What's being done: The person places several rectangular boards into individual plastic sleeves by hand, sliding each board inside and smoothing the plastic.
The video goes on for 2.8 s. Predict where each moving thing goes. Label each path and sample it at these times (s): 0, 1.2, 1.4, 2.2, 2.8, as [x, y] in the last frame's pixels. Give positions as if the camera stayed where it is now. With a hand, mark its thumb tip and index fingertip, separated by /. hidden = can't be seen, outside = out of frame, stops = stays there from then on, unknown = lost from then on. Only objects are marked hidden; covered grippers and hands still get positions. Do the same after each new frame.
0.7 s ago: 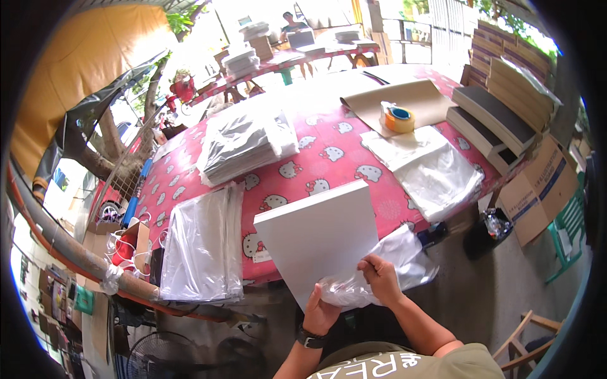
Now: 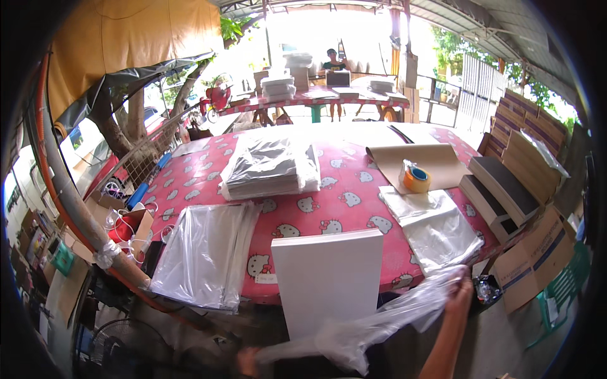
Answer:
clear plastic sleeve: [365, 329] [362, 330] [370, 331] [323, 337] [331, 311]
left hand: [248, 354]/[249, 351] [287, 346]/[291, 346] [285, 345]/[294, 345] [243, 314]/[258, 309] [262, 305]/[269, 290]
right hand: [463, 270]/[460, 272] [411, 298]/[397, 302] [419, 292]/[403, 293] [403, 357]/[385, 356] [396, 284]/[391, 271]

